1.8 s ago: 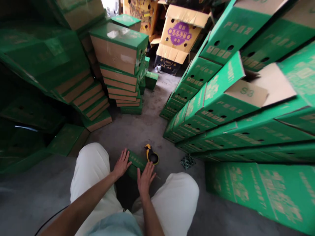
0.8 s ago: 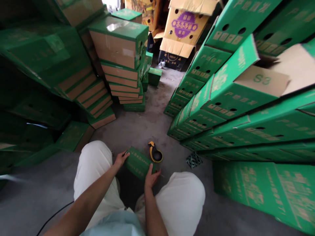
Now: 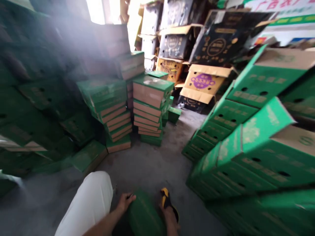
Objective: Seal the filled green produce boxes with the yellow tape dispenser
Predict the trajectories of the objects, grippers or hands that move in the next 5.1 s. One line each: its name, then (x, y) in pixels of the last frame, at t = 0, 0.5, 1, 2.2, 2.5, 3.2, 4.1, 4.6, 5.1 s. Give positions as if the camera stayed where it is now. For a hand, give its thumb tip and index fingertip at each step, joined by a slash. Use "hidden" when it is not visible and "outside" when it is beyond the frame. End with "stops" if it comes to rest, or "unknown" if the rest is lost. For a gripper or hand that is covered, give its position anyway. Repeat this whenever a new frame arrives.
yellow tape dispenser: (156, 208) (149, 211) (139, 216) (138, 219) (138, 219) (140, 221) (138, 213) outside outside

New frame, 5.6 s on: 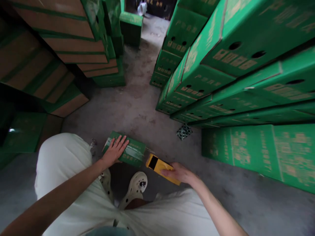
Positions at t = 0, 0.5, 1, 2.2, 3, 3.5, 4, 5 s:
green produce box: (127, 150) (126, 151) (125, 137) (121, 139) stops
yellow tape dispenser: (162, 168) (150, 155) (156, 142) (132, 135) stops
left hand: (122, 160)/(128, 141) (122, 161)/(127, 143) (130, 144)/(123, 130) (108, 208)/(108, 205) (107, 189)/(98, 197) (111, 194)/(102, 198) (111, 189)/(103, 197) (112, 186)/(105, 193)
right hand: (164, 171)/(168, 175) (146, 155)/(150, 153) (156, 140)/(156, 147) outside (107, 201)/(108, 202) (106, 211)/(107, 213) (102, 232)/outside (109, 198)/(107, 203)

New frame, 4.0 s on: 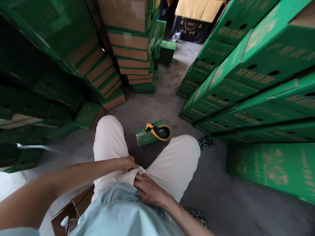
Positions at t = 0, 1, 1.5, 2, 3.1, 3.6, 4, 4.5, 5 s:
yellow tape dispenser: (159, 131) (159, 131) (159, 131) (159, 131) (159, 131) (159, 131) (161, 131) (165, 127) (167, 133)
right hand: (136, 187)/(130, 188) (140, 170)/(138, 173) (141, 170)/(139, 172) (142, 171)/(140, 170) (142, 177)/(139, 180) (149, 179)/(150, 178) (156, 136)/(161, 134) (163, 129)/(165, 131) (169, 130)/(167, 138)

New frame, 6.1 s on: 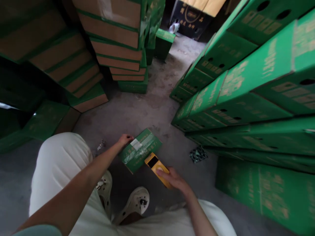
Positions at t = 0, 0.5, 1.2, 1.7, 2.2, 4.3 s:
green produce box: (141, 150) (141, 148) (133, 137) (129, 129) (134, 137) (133, 134)
yellow tape dispenser: (158, 169) (153, 161) (145, 150) hidden hidden (163, 150)
left hand: (133, 135)/(132, 135) (145, 143)/(140, 130) (126, 140)/(126, 122) (121, 133)/(121, 118) (129, 129)/(129, 126) (129, 119)/(123, 127)

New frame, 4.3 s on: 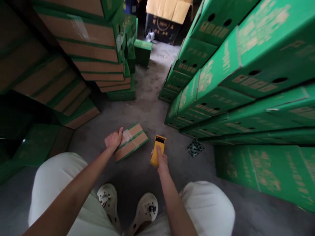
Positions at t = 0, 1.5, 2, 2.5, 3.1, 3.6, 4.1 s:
green produce box: (128, 142) (96, 135) hidden hidden hidden hidden hidden
yellow tape dispenser: (157, 151) hidden hidden (182, 170) stops
green produce box: (276, 46) (276, 46) (276, 46) (276, 46) outside hidden (144, 154)
left hand: (122, 128)/(118, 136) (49, 151)/(50, 144) unknown
right hand: (157, 145)/(153, 152) (109, 124)/(111, 121) (73, 154)/(72, 152) (182, 141)/(180, 144) outside unknown

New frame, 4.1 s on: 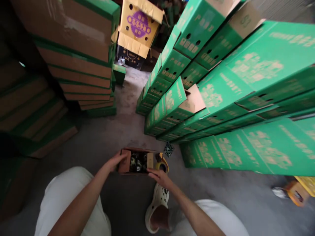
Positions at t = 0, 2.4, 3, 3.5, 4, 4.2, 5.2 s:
left hand: (127, 151)/(126, 149) (133, 161)/(122, 149) unknown
right hand: (148, 174)/(145, 170) (145, 166)/(143, 158) (156, 168)/(153, 161) (146, 177)/(150, 172) (145, 164)/(152, 161) (146, 158)/(148, 149) (143, 164)/(143, 153)

